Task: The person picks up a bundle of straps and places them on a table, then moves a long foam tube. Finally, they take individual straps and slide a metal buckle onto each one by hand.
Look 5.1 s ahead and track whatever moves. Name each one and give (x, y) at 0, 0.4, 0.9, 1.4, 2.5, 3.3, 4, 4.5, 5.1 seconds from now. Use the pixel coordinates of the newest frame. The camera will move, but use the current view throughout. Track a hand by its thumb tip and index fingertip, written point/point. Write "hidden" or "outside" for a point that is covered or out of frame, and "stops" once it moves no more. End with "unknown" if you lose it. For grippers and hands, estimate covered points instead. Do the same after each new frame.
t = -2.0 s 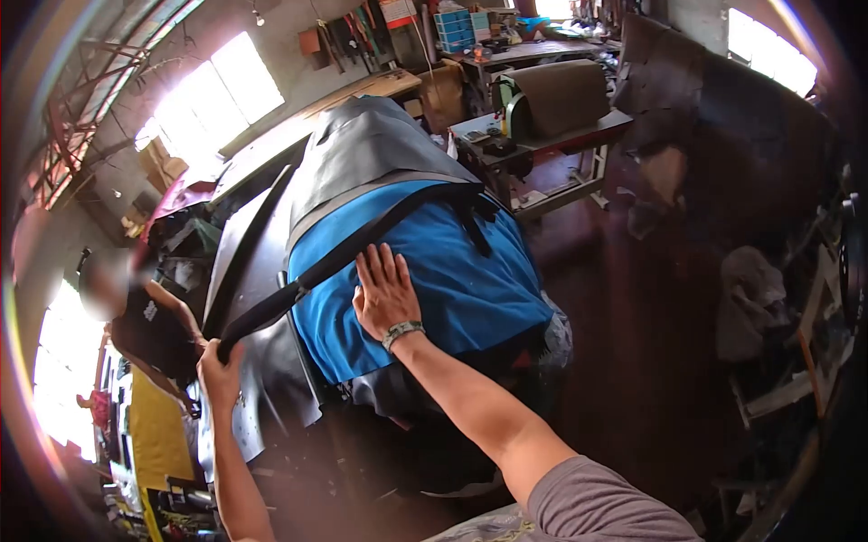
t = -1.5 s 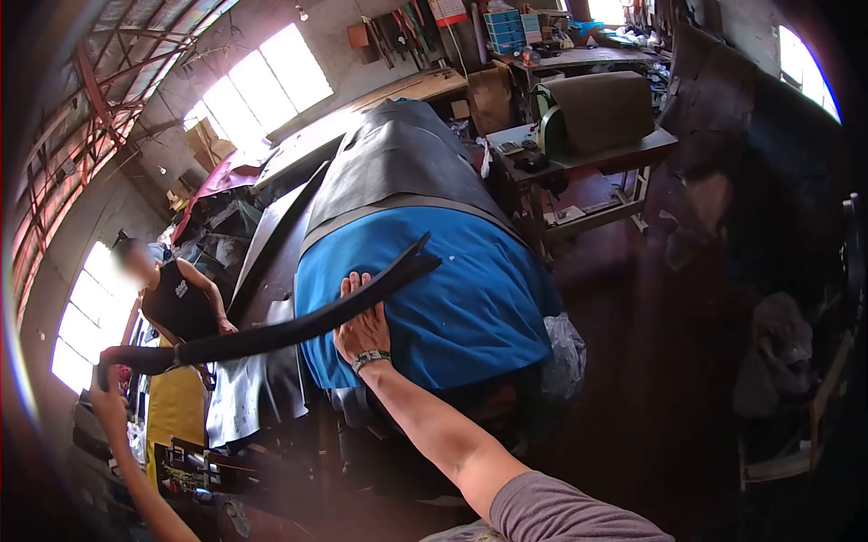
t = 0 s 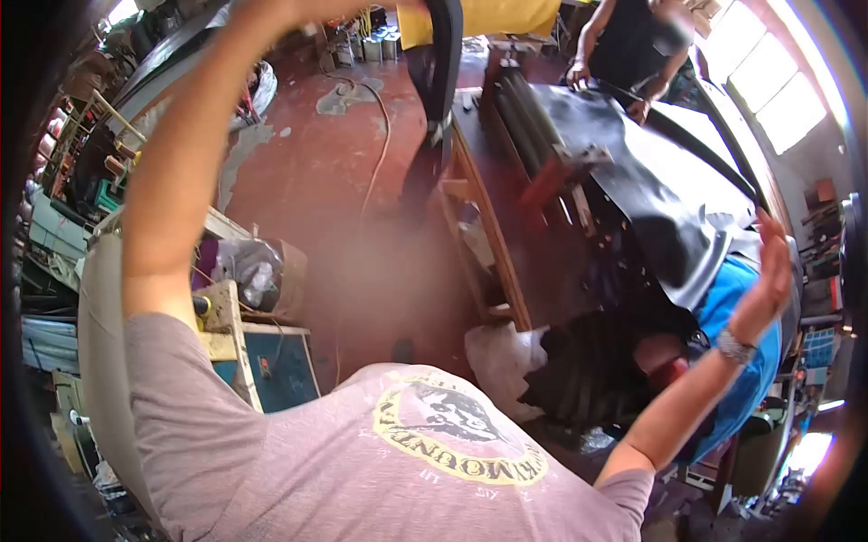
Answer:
tied bundle of black straps: (437, 115) (327, 78) (286, 25) outside outside outside outside outside outside
left hand: outside (306, 62)/(305, 43) (240, 17)/(241, 7) outside outside outside outside outside outside
right hand: (776, 243)/(773, 218) (313, 116)/(321, 106) (301, 36)/(301, 44) outside outside outside outside outside outside

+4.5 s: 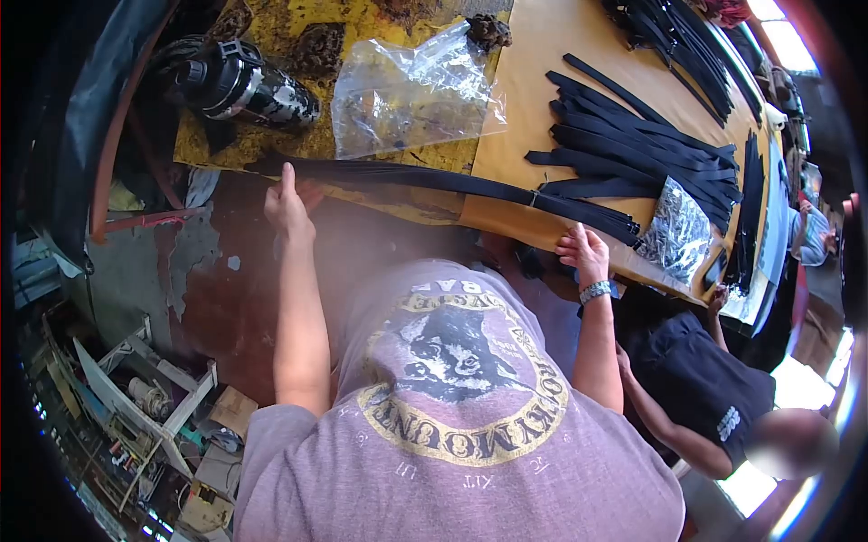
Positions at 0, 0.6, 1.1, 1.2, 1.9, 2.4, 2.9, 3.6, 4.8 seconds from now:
tied bundle of black straps: (481, 188) (444, 184) (323, 185) (324, 190) (396, 193) (430, 193) (502, 186) (466, 195) (594, 200)
left hand: (288, 166)/(293, 178) (297, 168)/(295, 178) (295, 188)/(297, 187) (296, 189)/(299, 191) (301, 207)/(301, 198) (327, 156)/(332, 147) (349, 113)/(336, 77) (334, 119)/(341, 118) (324, 130)/(332, 129)
right hand: (578, 224)/(569, 232) (367, 197)/(365, 190) (273, 176)/(272, 164) (271, 175)/(267, 164) (328, 181)/(321, 170) (417, 129)/(410, 131) (486, 87)/(469, 86) (407, 106)/(402, 119) (379, 134)/(386, 150)

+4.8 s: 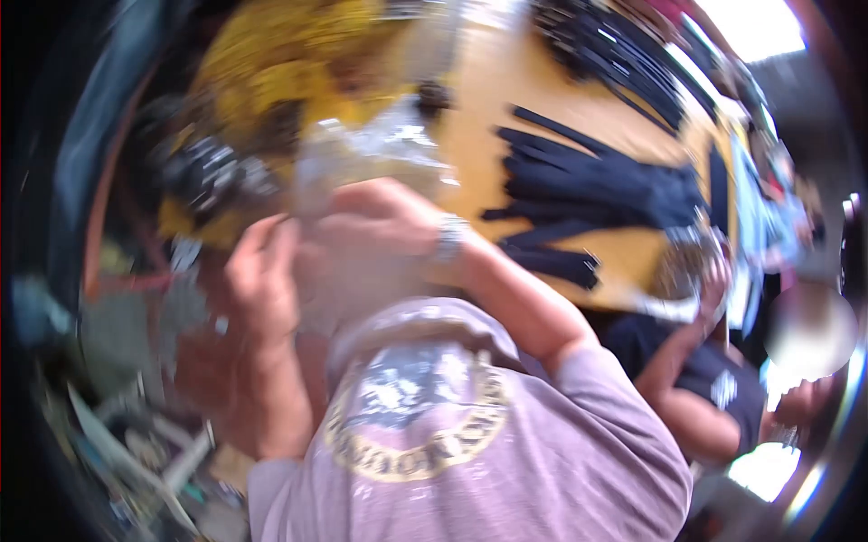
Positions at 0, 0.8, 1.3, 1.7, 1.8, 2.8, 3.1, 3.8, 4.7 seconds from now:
tied bundle of black straps: (522, 257) (449, 249) (461, 251) (460, 251) (460, 251) (456, 249) (454, 253) (436, 250) (488, 284)
left hand: (284, 224)/(291, 220) (213, 255)/(222, 256) (220, 248)/(226, 250) (225, 248)/(230, 250) (225, 247)/(230, 249) (223, 244)/(228, 244) (231, 244)/(234, 245) (244, 254)/(248, 251) (474, 296)/(465, 273)
right hand: (327, 228)/(336, 238) (553, 289)/(549, 290) (591, 282)/(595, 287) (587, 285)/(597, 274) (589, 286)/(596, 274) (590, 286)/(594, 274) (594, 281)/(595, 277) (497, 267)/(501, 240) (513, 305)/(520, 278)

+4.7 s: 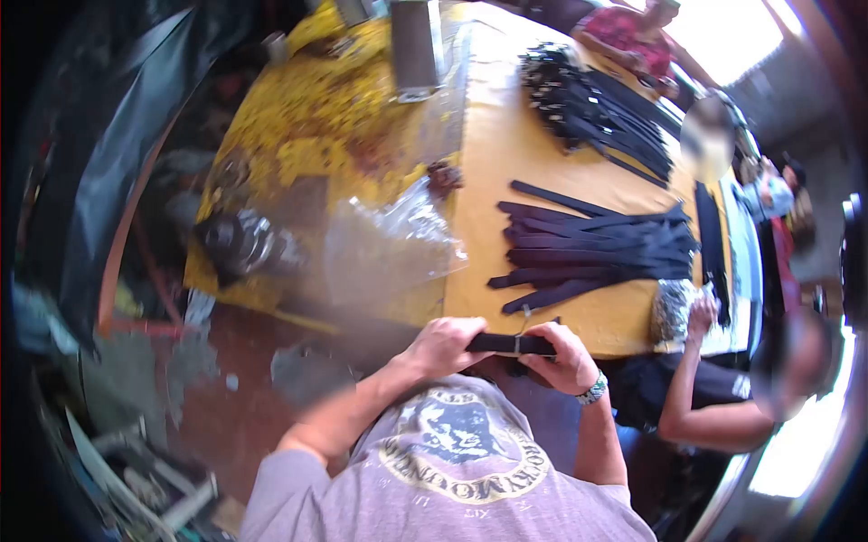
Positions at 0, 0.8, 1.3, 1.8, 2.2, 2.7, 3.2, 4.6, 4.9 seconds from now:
tied bundle of black straps: (502, 344) (498, 465) outside outside outside outside outside outside outside
left hand: (490, 355)/(482, 336) (469, 475)/(483, 457) outside/(520, 540) outside outside outside outside outside outside
right hand: (525, 360)/(529, 337) (511, 495)/(526, 474) outside outside outside outside outside unknown

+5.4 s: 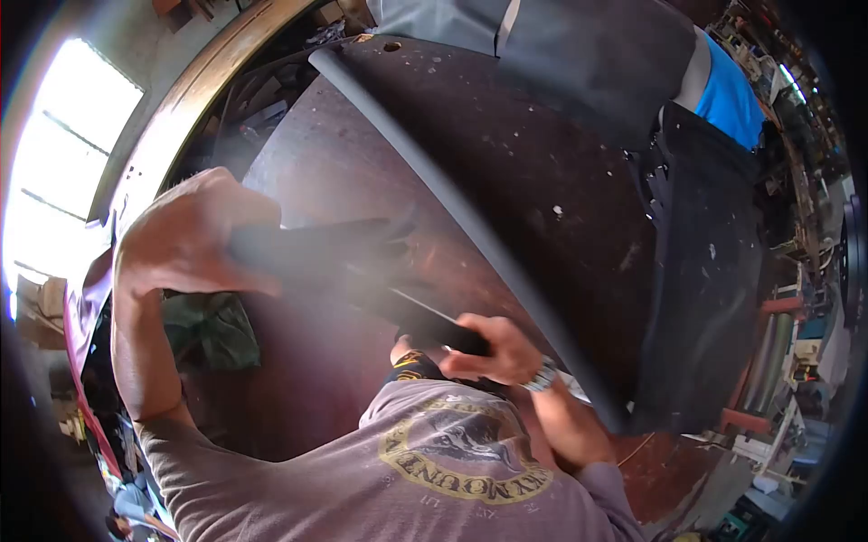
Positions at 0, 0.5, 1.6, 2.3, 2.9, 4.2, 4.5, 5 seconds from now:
tied bundle of black straps: (380, 298) (385, 243) (425, 261) stops
long dark gray tube: (475, 230) (475, 230) (438, 183) outside (563, 538) hidden outside outside
black leather sheet: (698, 278) (698, 278) (698, 278) (698, 278) (676, 283) hidden (237, 94) (411, 13)
left hand: (264, 298)/(257, 246) (313, 200)/(317, 176) (450, 193)/(490, 193) (688, 245)/(681, 229) (691, 129)/(683, 125) unknown
right hand: (447, 371)/(451, 350) (448, 286)/(469, 286) (486, 425)/(525, 411) outside (630, 535)/outside unknown

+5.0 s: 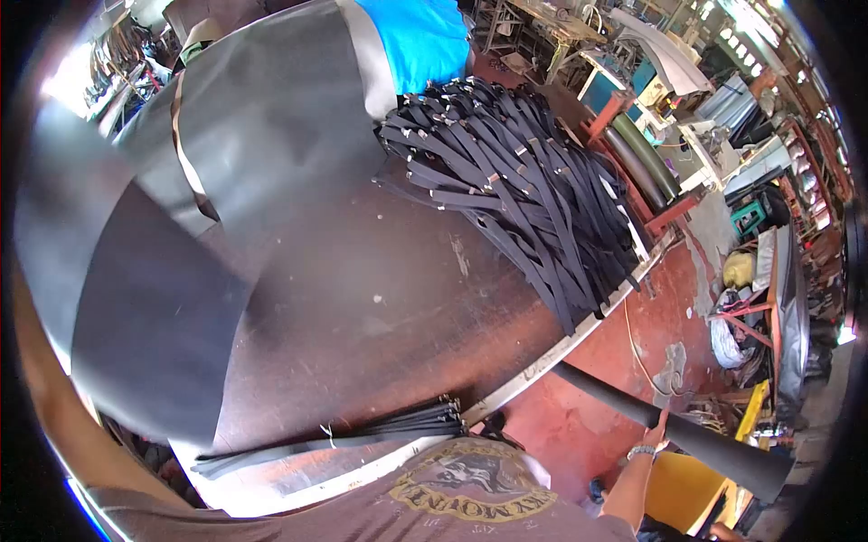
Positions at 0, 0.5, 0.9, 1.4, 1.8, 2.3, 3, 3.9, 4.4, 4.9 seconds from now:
long dark gray tube: (674, 428) (669, 427) (675, 411) (695, 371) (689, 378) (714, 297) (685, 233) (687, 228) (685, 231) (680, 242)
black leather sheet: (136, 305) (216, 252) (229, 255) (230, 300) (256, 281) (260, 263) (271, 268) stops
right hand: (667, 408)/(668, 415) (660, 402)/(664, 409) (662, 389)/(669, 396) (679, 363)/(685, 358) (679, 365)/(684, 364) (691, 296)/(695, 299) (667, 243)/(677, 236) (672, 239)/(687, 226) stops

